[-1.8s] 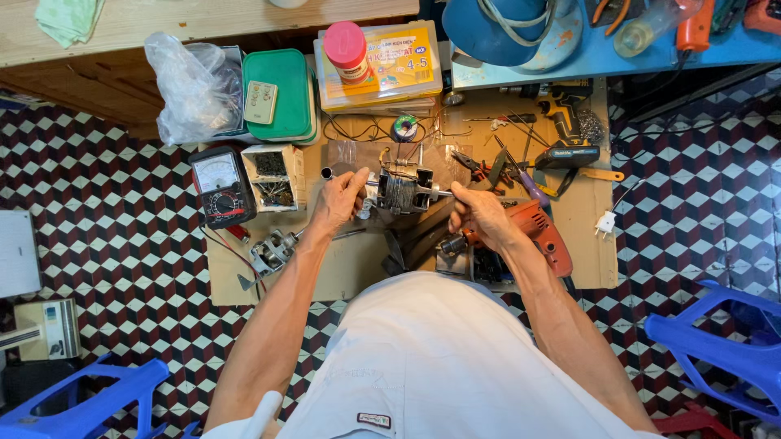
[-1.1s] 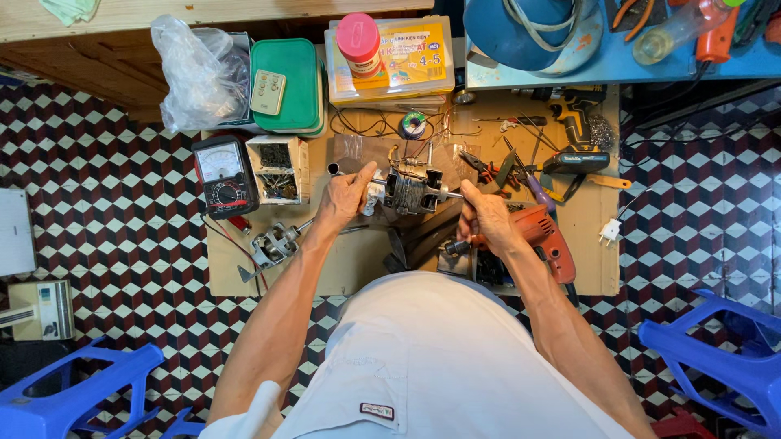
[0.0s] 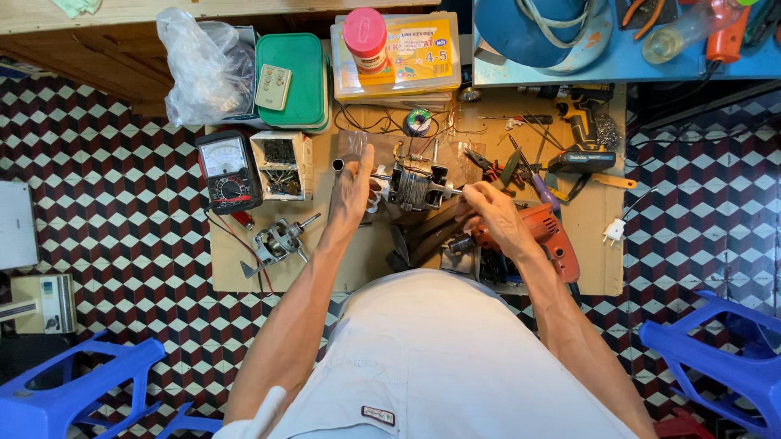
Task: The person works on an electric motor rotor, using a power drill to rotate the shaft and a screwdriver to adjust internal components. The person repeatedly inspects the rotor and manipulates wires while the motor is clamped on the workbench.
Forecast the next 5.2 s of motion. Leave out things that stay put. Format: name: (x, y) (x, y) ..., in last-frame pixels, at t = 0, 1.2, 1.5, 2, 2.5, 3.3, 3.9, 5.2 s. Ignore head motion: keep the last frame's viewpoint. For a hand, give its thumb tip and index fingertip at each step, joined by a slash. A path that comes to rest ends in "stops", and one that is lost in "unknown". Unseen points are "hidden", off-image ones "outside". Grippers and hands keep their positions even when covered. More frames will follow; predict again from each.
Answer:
left hand: (367, 152)/(370, 177) (410, 181)/(377, 169) (407, 179)/(376, 171) (404, 176)/(375, 168) (410, 174)/(384, 170) (412, 175)/(389, 175) (407, 171)/(386, 168) (394, 178)/(374, 177)
right hand: (471, 191)/(464, 202) (460, 199)/(456, 212) (461, 191)/(459, 211) (457, 195)/(455, 215) (462, 194)/(460, 215) (467, 188)/(471, 209) (467, 190)/(462, 206) (453, 195)/(455, 219)

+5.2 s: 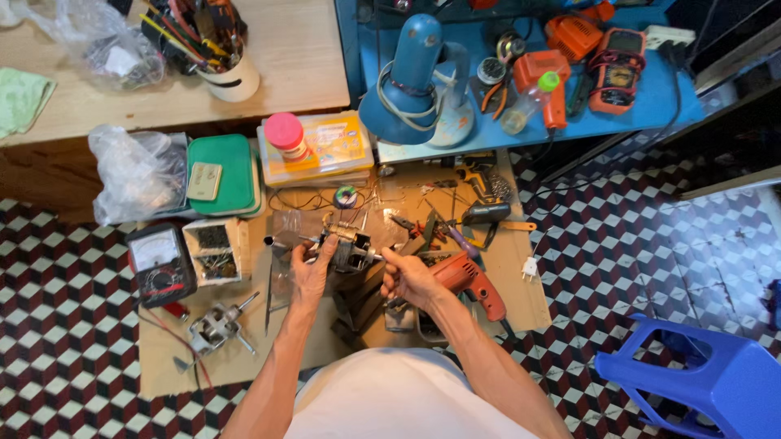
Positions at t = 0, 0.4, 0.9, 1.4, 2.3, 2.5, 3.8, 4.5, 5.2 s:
electric motor with metal shaft: (347, 250) (356, 236) (344, 235) (366, 221) (505, 219) (497, 225) (344, 243) (338, 243) (343, 251)
left hand: (334, 239)/(317, 241) (310, 238)/(310, 238) (312, 270)/(304, 254) (321, 253)/(315, 240) (384, 240)/(386, 231) (389, 256)/(393, 247) (289, 236)/(300, 233) (295, 239)/(307, 248) (304, 243)/(302, 234)
right hand: (390, 249)/(395, 270) (388, 240)/(399, 235) (331, 264)/(334, 200) (340, 242)/(351, 190) (512, 211)/(515, 197) (489, 224)/(498, 203) (362, 235)/(378, 210) (380, 231)/(375, 244) (383, 224)/(389, 252)

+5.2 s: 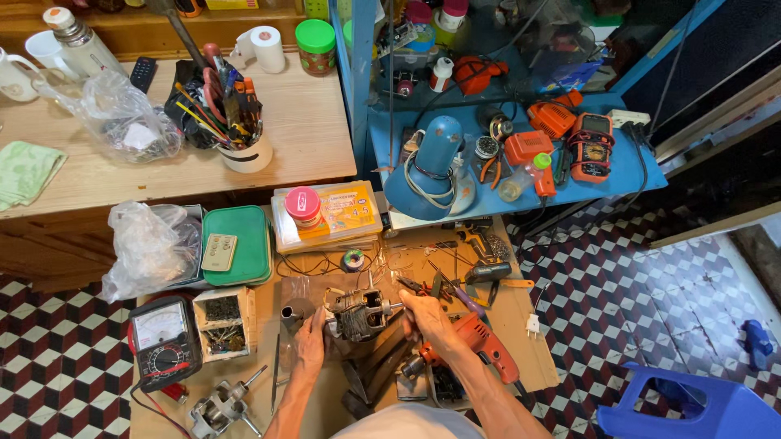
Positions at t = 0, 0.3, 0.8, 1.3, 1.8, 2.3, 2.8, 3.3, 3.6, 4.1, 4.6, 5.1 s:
grey metal folding multi-tool: hidden hidden hidden hidden hidden hidden hidden (428, 63) (487, 52) (514, 277) (480, 389) (500, 434)
left hand: (322, 314)/(318, 303) (318, 312)/(316, 322) (322, 314)/(331, 332) (420, 103)/(400, 75) outside outside outside outside outside (531, 274)/(521, 251) (479, 376)/(474, 367) (434, 392)/(426, 377)
right hand: (405, 292)/(413, 320) (404, 295)/(410, 318) (412, 298)/(423, 327) (527, 85)/(520, 97) (413, 45)/(408, 46) (383, 32)/(381, 19) (393, 50)/(400, 50) (436, 45)/(440, 50) (516, 51)/(520, 51) (543, 292)/(522, 281) (492, 397)/(472, 389) outside

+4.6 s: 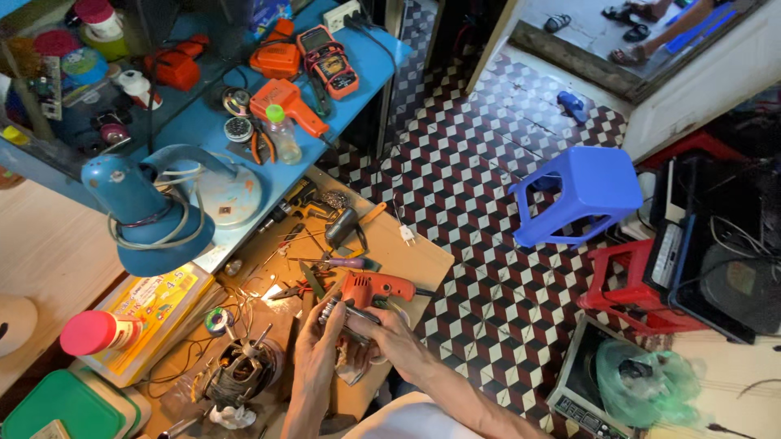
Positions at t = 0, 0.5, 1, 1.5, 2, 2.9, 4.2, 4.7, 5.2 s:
electric motor with metal shaft: (240, 372) (240, 372) (240, 372) (240, 372) (240, 372) (240, 372) (256, 338) (252, 346) (242, 349)
grey metal folding multi-tool: (348, 317) (418, 317) (422, 316) (460, 325) (580, 167) hidden hidden hidden hidden
left hand: (338, 308)/(341, 299) (334, 340)/(328, 329) (361, 312)/(353, 303) (353, 344)/(344, 335) (373, 330)/(368, 322) (271, 391)/(267, 379) (208, 372)/(232, 377) (203, 380)/(224, 378) (173, 392)/(201, 389)
right hand: (352, 321)/(343, 322) (430, 315)/(423, 322) (431, 312)/(424, 314) (464, 319)/(460, 325) (574, 178)/(567, 180) (318, 308)/(302, 298) (247, 313)/(277, 321) (245, 324)/(275, 329) (248, 328)/(272, 336)

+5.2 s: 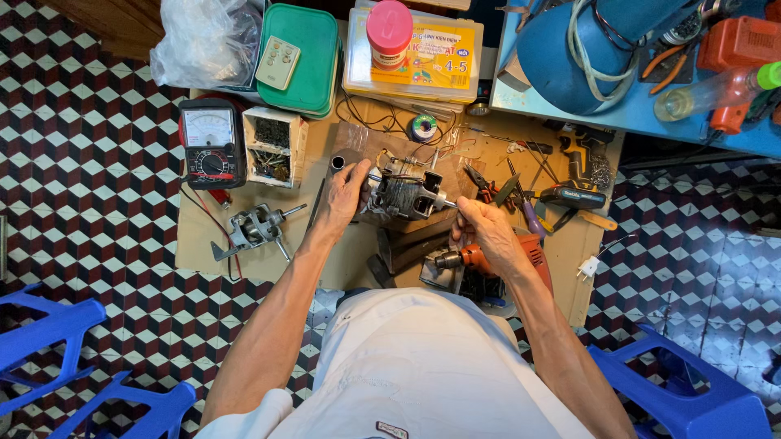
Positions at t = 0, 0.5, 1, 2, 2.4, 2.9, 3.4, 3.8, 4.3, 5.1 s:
left hand: (365, 163)/(369, 181) (372, 170)/(373, 183) (375, 173)/(372, 189) (374, 165)/(365, 192) (378, 175)/(374, 192) (376, 177)/(381, 186) (375, 172)/(363, 188) (377, 169)/(367, 190) (381, 168)/(367, 201) (375, 173)/(370, 184)
right hand: (465, 200)/(464, 225) (472, 196)/(466, 214) (472, 195)/(466, 213) (468, 194)/(470, 224) (465, 211)/(461, 219) (469, 203)/(464, 216) (483, 204)/(467, 212) (473, 203)/(466, 222) (475, 197)/(472, 228) (473, 204)/(466, 219)

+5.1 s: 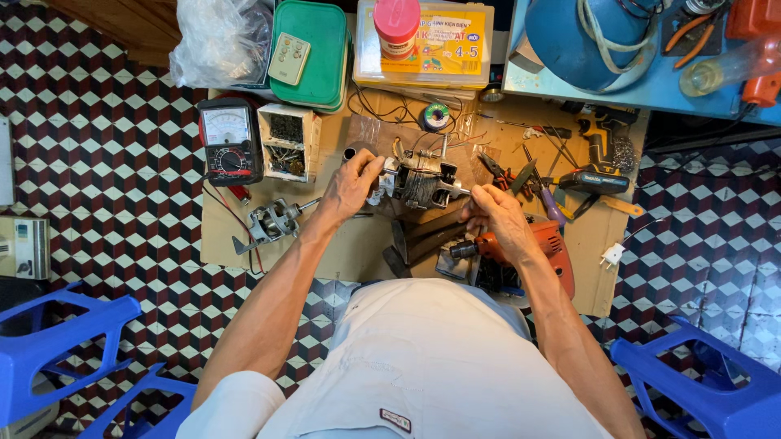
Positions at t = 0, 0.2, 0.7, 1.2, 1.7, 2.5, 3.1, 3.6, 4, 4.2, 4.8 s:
left hand: (379, 160)/(375, 172) (382, 159)/(374, 177) (383, 153)/(373, 177) (383, 154)/(371, 189) (381, 155)/(374, 174) (384, 166)/(379, 180) (385, 160)/(373, 191) (383, 172)/(382, 182) (382, 164)/(376, 188) (386, 163)/(374, 196) (384, 157)/(377, 189)
right hand: (479, 188)/(472, 205) (479, 185)/(477, 211) (482, 185)/(472, 212) (480, 179)/(484, 213) (484, 183)/(479, 212) (474, 189)/(469, 200) (479, 180)/(489, 214) (475, 193)/(468, 201) (478, 185)/(480, 211) (477, 181)/(483, 212) (485, 179)/(494, 212)

